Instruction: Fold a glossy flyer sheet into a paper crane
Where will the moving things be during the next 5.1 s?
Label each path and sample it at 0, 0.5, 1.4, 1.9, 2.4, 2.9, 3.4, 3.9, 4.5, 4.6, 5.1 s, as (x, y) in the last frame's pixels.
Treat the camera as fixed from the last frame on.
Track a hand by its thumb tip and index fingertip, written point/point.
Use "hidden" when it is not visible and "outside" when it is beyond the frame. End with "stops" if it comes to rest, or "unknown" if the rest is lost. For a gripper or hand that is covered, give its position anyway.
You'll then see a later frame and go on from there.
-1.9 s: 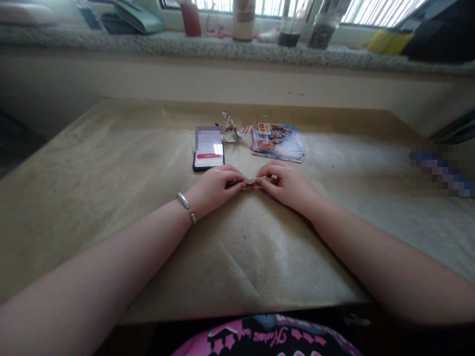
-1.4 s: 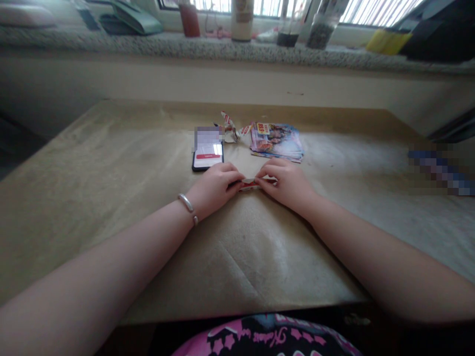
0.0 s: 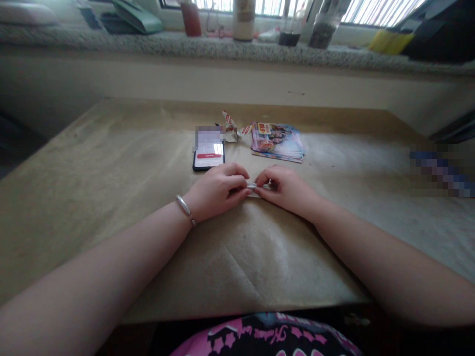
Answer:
left hand: (249, 192)/(245, 193) (242, 189)/(244, 187) (240, 188)/(245, 192) (250, 189)/(252, 191) (249, 191)/(252, 186) (243, 182)/(247, 181) (242, 184)/(247, 183) (242, 186)/(248, 184) (246, 186)/(249, 185) (245, 186)/(249, 185) (244, 187)/(244, 188)
right hand: (256, 190)/(260, 190) (256, 190)/(260, 191) (255, 188)/(258, 187) (258, 184)/(259, 183) (258, 180)/(258, 182) (256, 176)/(253, 178) (257, 179)/(255, 182) (256, 181)/(257, 183) (253, 187)/(255, 188) stops

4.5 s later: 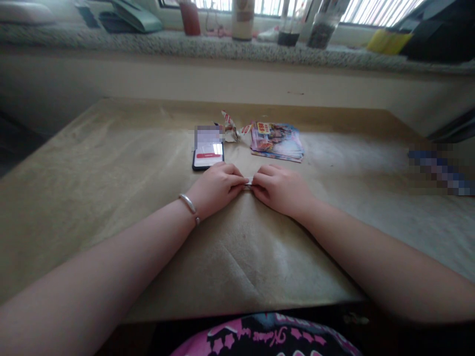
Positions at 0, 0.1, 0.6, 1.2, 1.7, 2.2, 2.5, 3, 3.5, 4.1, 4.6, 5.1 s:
red and white partly folded flyer sheet: (249, 183) (249, 184) (249, 185) (253, 189) (252, 190) stops
left hand: (245, 186)/(248, 185) (244, 185)/(248, 185) (243, 186)/(244, 188) (250, 196)/(250, 197) (248, 197)/(252, 188) (248, 199)/(248, 190) (249, 201)/(248, 192) (246, 202)/(249, 188) (248, 200)/(247, 187) (243, 197)/(245, 190) (244, 193)/(243, 190) (242, 192)/(244, 192)
right hand: (253, 187)/(255, 188) (254, 185)/(256, 188) (255, 187)/(255, 189) (263, 183)/(262, 185) (260, 185)/(257, 185) (260, 186)/(257, 189) (261, 190)/(257, 191) (257, 189)/(254, 191) (255, 190)/(256, 190) (257, 192)/(255, 193) stops

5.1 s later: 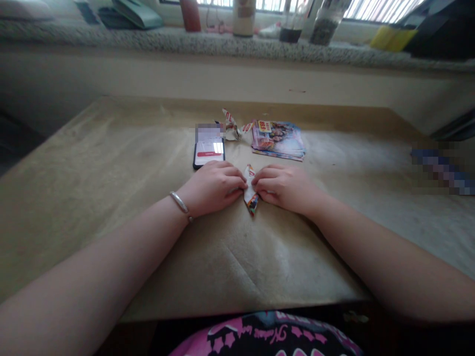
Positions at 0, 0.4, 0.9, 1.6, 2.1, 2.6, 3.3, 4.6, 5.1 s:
right hand: (257, 191)/(256, 194) (261, 189)/(259, 193) (258, 190)/(256, 190) (257, 188)/(257, 189) (257, 184)/(260, 188) (256, 183)/(261, 186) stops

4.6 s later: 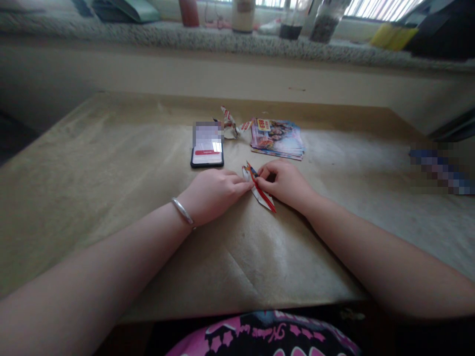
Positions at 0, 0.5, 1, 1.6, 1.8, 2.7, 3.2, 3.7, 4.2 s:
left hand: (244, 191)/(250, 188) (246, 193)/(250, 190) (248, 193)/(253, 189) (246, 193)/(253, 189) (245, 194)/(254, 188) (247, 195)/(251, 186) (247, 188)/(248, 174) (246, 187)/(249, 176) (247, 190)/(250, 181)
right hand: (257, 181)/(262, 186) (257, 181)/(262, 186) (258, 181)/(262, 185) (260, 182)/(258, 184) (260, 183)/(259, 187) (258, 184)/(254, 183) (254, 186)/(252, 182) (254, 187)/(253, 186) (252, 192)/(255, 192)

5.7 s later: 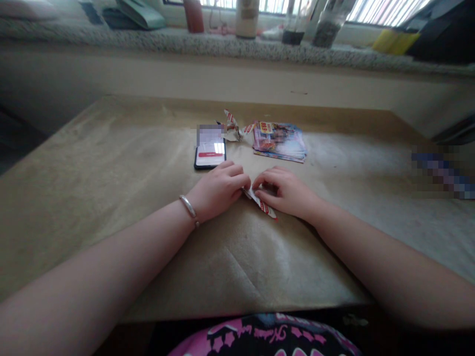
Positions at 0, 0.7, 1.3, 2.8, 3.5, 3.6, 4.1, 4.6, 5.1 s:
red and white partly folded flyer sheet: (258, 200) (254, 199) (254, 198) (254, 190) (254, 184) (253, 183) (252, 180) stops
left hand: (239, 187)/(245, 191) (245, 194)/(252, 189) (247, 197)/(249, 191) (245, 193)/(249, 191) (250, 190)/(242, 190) (250, 190)/(242, 191) (247, 189)/(245, 190) stops
right hand: (257, 194)/(254, 192) (260, 190)/(257, 190) (262, 193)/(256, 195) (262, 192)/(259, 196) (262, 192)/(258, 192) (261, 192)/(259, 192) (260, 193)/(260, 196) (260, 185)/(262, 188) (257, 181)/(262, 186)

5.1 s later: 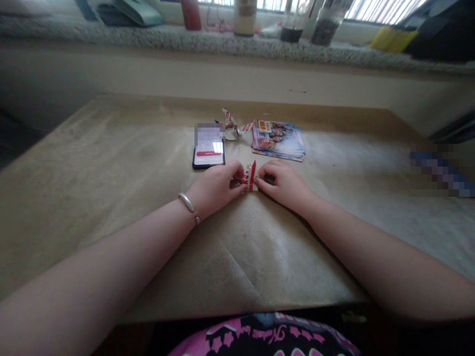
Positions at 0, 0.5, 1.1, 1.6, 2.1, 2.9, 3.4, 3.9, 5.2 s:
left hand: (245, 186)/(241, 182) (244, 188)/(245, 190) (243, 188)/(250, 186) (246, 187)/(250, 188) (246, 188)/(247, 189) (238, 194)/(250, 190) (240, 193)/(253, 189) (235, 193)/(251, 191) (234, 193)/(246, 192)
right hand: (255, 180)/(261, 185) (256, 181)/(260, 184) (254, 187)/(256, 186) (254, 189)/(256, 189) (254, 188)/(255, 188) (254, 189)/(256, 191) (257, 189)/(257, 193) stops

